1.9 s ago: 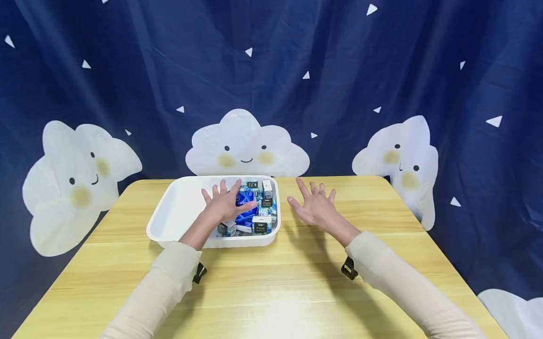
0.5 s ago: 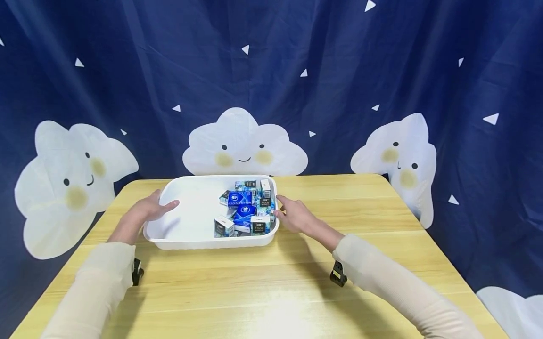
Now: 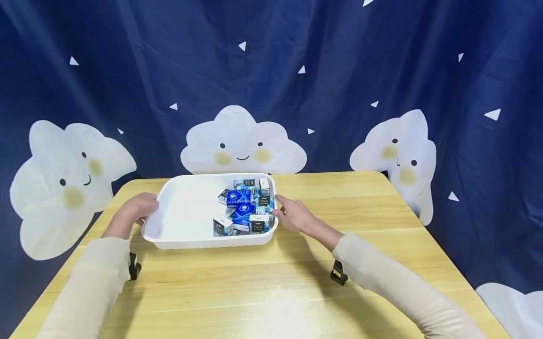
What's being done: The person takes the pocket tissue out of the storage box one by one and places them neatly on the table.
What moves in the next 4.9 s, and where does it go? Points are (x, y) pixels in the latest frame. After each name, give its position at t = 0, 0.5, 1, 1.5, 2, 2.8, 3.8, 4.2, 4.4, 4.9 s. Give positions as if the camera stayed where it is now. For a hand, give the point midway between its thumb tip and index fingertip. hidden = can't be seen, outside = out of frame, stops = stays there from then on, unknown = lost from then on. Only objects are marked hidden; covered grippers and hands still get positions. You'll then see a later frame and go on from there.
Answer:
right hand: (272, 203) (273, 203) (273, 203) (273, 203) (272, 203) (259, 197) (231, 192) stops

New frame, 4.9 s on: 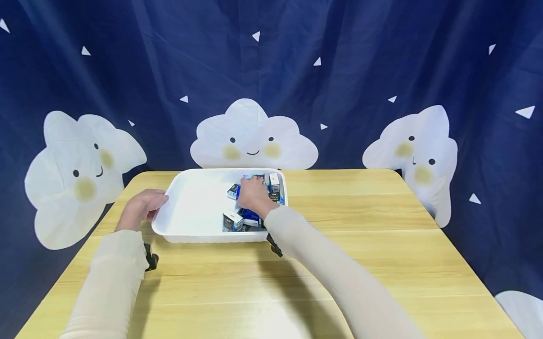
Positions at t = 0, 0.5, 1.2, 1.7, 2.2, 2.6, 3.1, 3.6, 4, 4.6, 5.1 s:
dark blue pocket tissue pack: (246, 191) (246, 191) (247, 191) (246, 191) (247, 186) (249, 180) (266, 174) (298, 176) (307, 190) (311, 202) (311, 202)
right hand: (240, 190) (241, 189) (241, 188) (241, 189) (243, 182) (248, 179) (265, 174) (295, 174) (303, 186) (307, 198) (307, 196)

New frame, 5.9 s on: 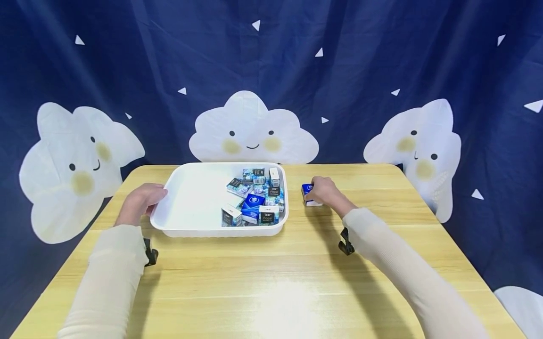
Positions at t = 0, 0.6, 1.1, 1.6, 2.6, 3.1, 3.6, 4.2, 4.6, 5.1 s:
dark blue pocket tissue pack: (311, 194) (314, 193) (335, 194) (356, 194) (375, 194) stops
right hand: (308, 192) (311, 191) (332, 189) (355, 191) (378, 191) (377, 192) (376, 190) (377, 191) (376, 192) (374, 183)

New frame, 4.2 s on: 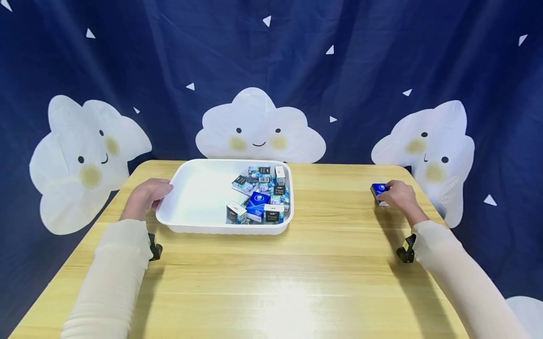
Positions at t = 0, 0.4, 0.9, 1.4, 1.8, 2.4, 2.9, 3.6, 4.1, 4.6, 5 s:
right hand: (384, 193) (384, 194) (382, 185) (363, 179) (351, 177) (325, 171) (299, 167) (269, 175) (265, 176) (261, 176) (259, 174)

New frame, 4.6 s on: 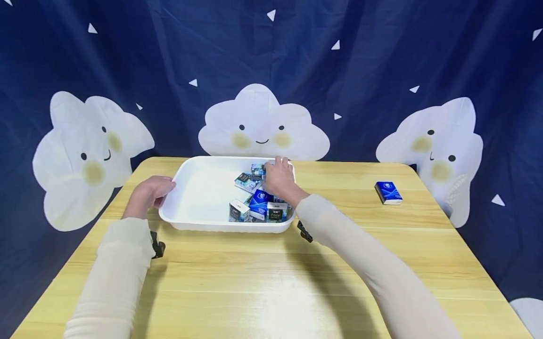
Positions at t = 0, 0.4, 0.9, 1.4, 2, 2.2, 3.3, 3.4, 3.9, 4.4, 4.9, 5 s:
light blue patterned tissue pack with black label: (261, 169) (261, 169) (261, 169) (263, 172) (264, 174) (263, 173) (265, 178) (264, 178) (265, 179) (265, 172) (279, 162) (285, 163)
right hand: (265, 174) (262, 172) (260, 174) (261, 183) (261, 179) (261, 179) (263, 181) (263, 181) (265, 181) (267, 175) (284, 166) (290, 166)

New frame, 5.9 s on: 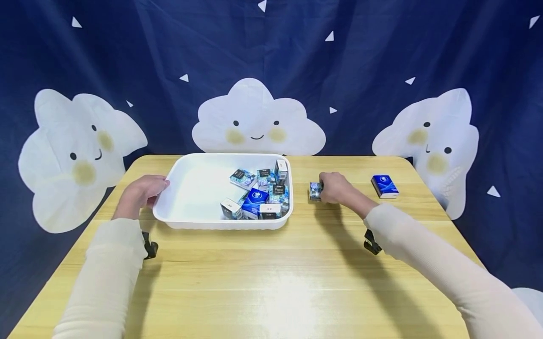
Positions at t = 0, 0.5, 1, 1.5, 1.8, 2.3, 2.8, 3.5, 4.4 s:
light blue patterned tissue pack with black label: (320, 190) (320, 196) (322, 198) (322, 200) (325, 203) (328, 205) (329, 202) (345, 195) (361, 189)
right hand: (322, 192) (321, 199) (316, 193) (315, 201) (320, 202) (323, 200) (325, 202) (342, 192) (360, 186)

